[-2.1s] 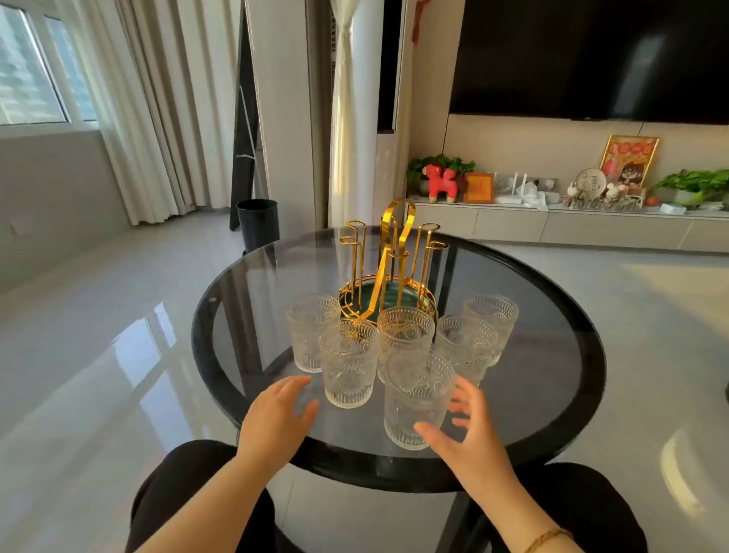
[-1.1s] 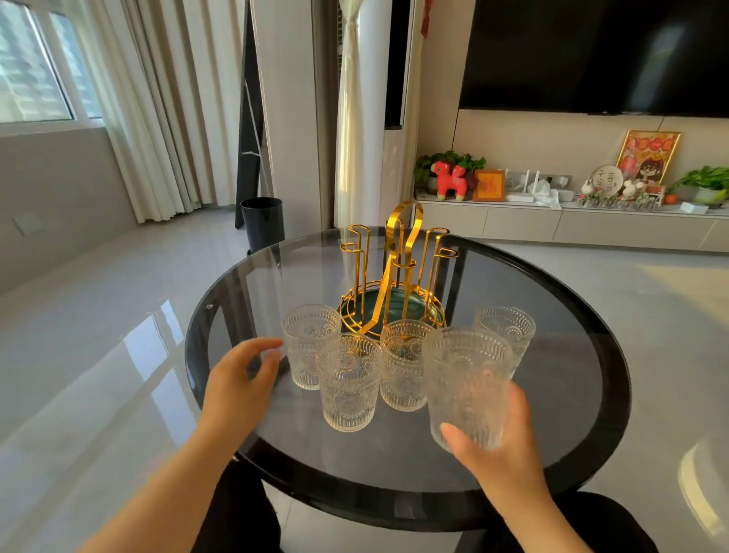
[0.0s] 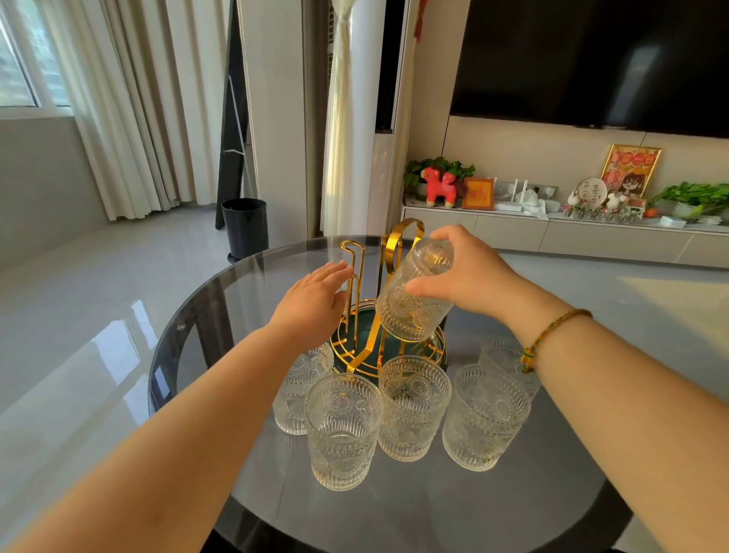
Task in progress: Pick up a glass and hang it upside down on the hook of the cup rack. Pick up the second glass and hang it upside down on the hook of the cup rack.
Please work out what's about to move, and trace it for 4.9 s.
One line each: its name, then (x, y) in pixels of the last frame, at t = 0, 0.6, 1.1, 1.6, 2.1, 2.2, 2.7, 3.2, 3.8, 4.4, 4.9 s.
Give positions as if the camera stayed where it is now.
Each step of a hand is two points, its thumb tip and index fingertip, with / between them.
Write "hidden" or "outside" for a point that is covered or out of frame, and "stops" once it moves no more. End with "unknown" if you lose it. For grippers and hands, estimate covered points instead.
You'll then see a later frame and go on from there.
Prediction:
clear embossed glass: (416, 291) (396, 319) (372, 312) stops
clear embossed glass: (483, 417) (483, 417) (483, 417) (483, 418) (481, 413) (483, 414) (526, 404) (470, 286) (414, 303) (419, 317) (419, 317)
left hand: (344, 287)/(351, 260) (348, 287)/(353, 257) (346, 287)/(347, 259) (396, 271)/(379, 232) (390, 237)/(388, 234) (387, 235)/(388, 236) (363, 230)/(369, 226) (369, 240)/(380, 213) (362, 243)/(382, 212) (363, 246)/(380, 212) (415, 235)/(406, 200)
right hand: (399, 284)/(424, 232) (376, 308)/(399, 262) (458, 363)/(484, 314) (448, 454)/(504, 404) (442, 444)/(496, 406) (444, 446)/(497, 406) (493, 437)/(536, 383) (459, 285)/(492, 240) (396, 297)/(410, 249) (422, 304)/(443, 258) (483, 409)/(541, 369)

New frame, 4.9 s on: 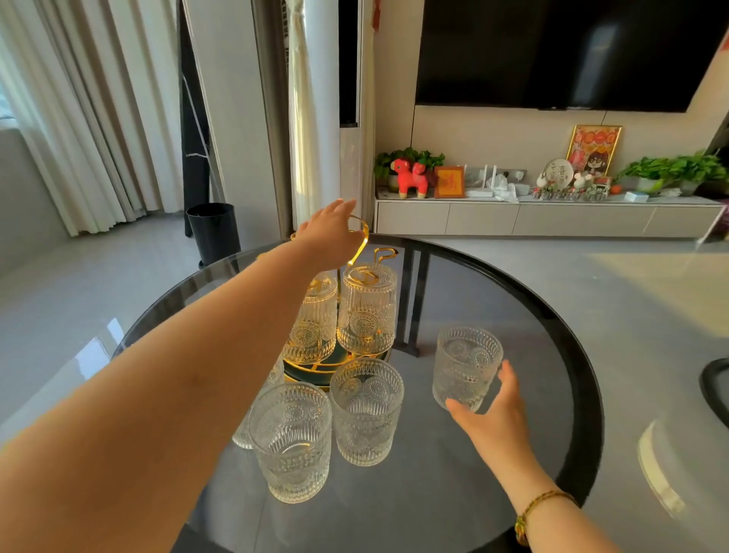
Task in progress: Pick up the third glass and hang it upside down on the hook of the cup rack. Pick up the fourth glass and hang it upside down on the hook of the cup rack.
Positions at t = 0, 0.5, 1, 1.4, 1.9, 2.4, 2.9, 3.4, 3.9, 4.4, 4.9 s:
clear embossed glass: (465, 369) (463, 360) (495, 320) (462, 262) (426, 286) (421, 301) stops
clear embossed glass: (366, 412) (366, 412) (366, 412) (366, 412) (366, 412) (366, 412) (366, 412) (367, 411) (433, 389) (499, 266) (444, 221)
gold cup rack with green base: (339, 308) (343, 306) (373, 313) (365, 314) (364, 313) (362, 312) stops
left hand: (361, 231)/(351, 196) (361, 233)/(367, 201) (391, 228)/(411, 215) (383, 231)/(403, 215) (383, 230)/(401, 213) (383, 230)/(402, 211) (343, 270)/(352, 238) (330, 297)/(329, 261) (332, 289)/(332, 262) (340, 244)/(340, 216) (332, 225)/(346, 222)
right hand: (443, 401)/(499, 356) (431, 392)/(473, 357) (482, 346)/(517, 314) (454, 260)/(483, 216) (406, 277)/(422, 231) (399, 288)/(411, 249) (403, 384)/(432, 336) (332, 459)/(379, 377) (411, 436)/(434, 377) (483, 277)/(517, 243) (432, 218)/(465, 184)

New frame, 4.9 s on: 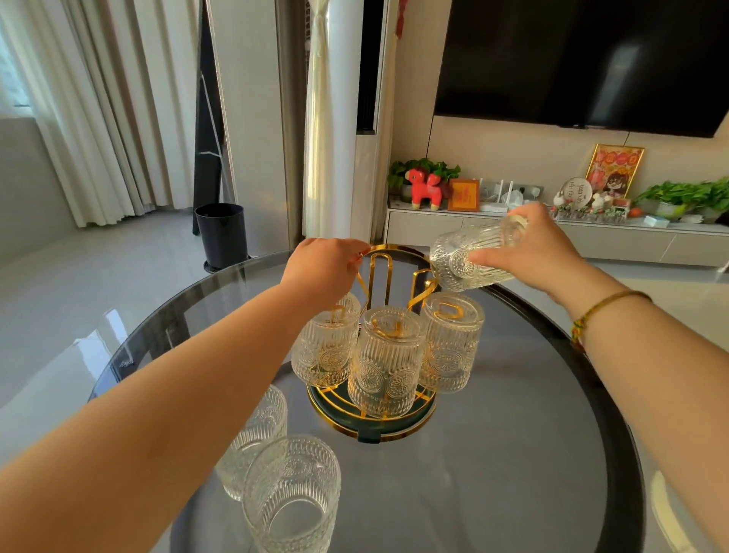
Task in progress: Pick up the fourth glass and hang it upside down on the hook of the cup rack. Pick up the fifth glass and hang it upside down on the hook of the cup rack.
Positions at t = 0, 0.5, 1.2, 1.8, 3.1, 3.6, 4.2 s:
clear embossed glass: (476, 253) (433, 279) (423, 288) (483, 410) stops
clear embossed glass: (292, 497) (292, 497) (292, 497) (292, 497) (468, 469) (556, 440) (642, 346)
gold cup rack with green base: (375, 347) (374, 344) (375, 343) (370, 355) (381, 359) (393, 351) (448, 417)
left hand: (351, 251)/(366, 246) (354, 252)/(366, 243) (354, 251)/(368, 240) (300, 305)/(312, 283) (393, 287)/(393, 241) (442, 260)/(427, 254) (515, 326)/(476, 278)
right hand: (464, 251)/(502, 213) (420, 269)/(436, 229) (411, 297)/(414, 267) (402, 350)/(408, 317) (443, 547)/(470, 458) (531, 463)/(561, 416) (624, 360)/(681, 324)

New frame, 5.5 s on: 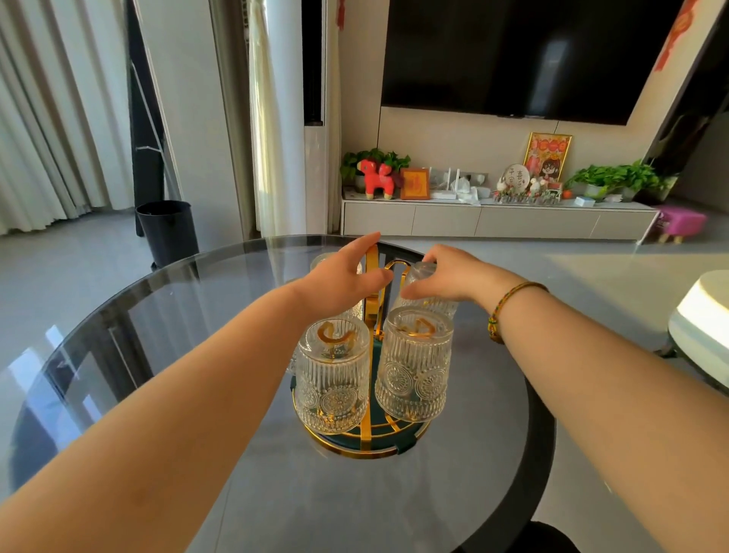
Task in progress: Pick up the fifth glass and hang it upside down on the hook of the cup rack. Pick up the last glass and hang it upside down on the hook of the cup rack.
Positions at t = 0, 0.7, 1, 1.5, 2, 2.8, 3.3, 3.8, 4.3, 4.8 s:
clear embossed glass: (426, 292) (434, 313) (427, 306) stops
clear embossed glass: (207, 433) (207, 433) (207, 433) (207, 433) (204, 411) (218, 479) (453, 387) (478, 249) (421, 257) (398, 294)
gold cup rack with green base: (367, 356) (365, 350) (365, 350) (365, 350) (365, 350) (365, 350) (365, 350) (364, 354) (343, 381) (341, 379)
left hand: (393, 268)/(381, 227) (390, 261)/(379, 223) (342, 255)/(351, 222) (128, 404)/(134, 375) (154, 431)/(156, 408) (152, 399)/(159, 393) (358, 268)/(322, 230) (369, 284)/(368, 273) (322, 285)/(352, 237) (338, 273)/(350, 237)
right hand: (393, 293)/(416, 268) (391, 285)/(419, 271) (395, 289)/(403, 273) (191, 488)/(246, 395) (173, 467)/(229, 388) (236, 535)/(249, 447) (458, 365)/(477, 290) (473, 222)/(507, 177) (407, 230)/(426, 194) (374, 296)/(392, 259)

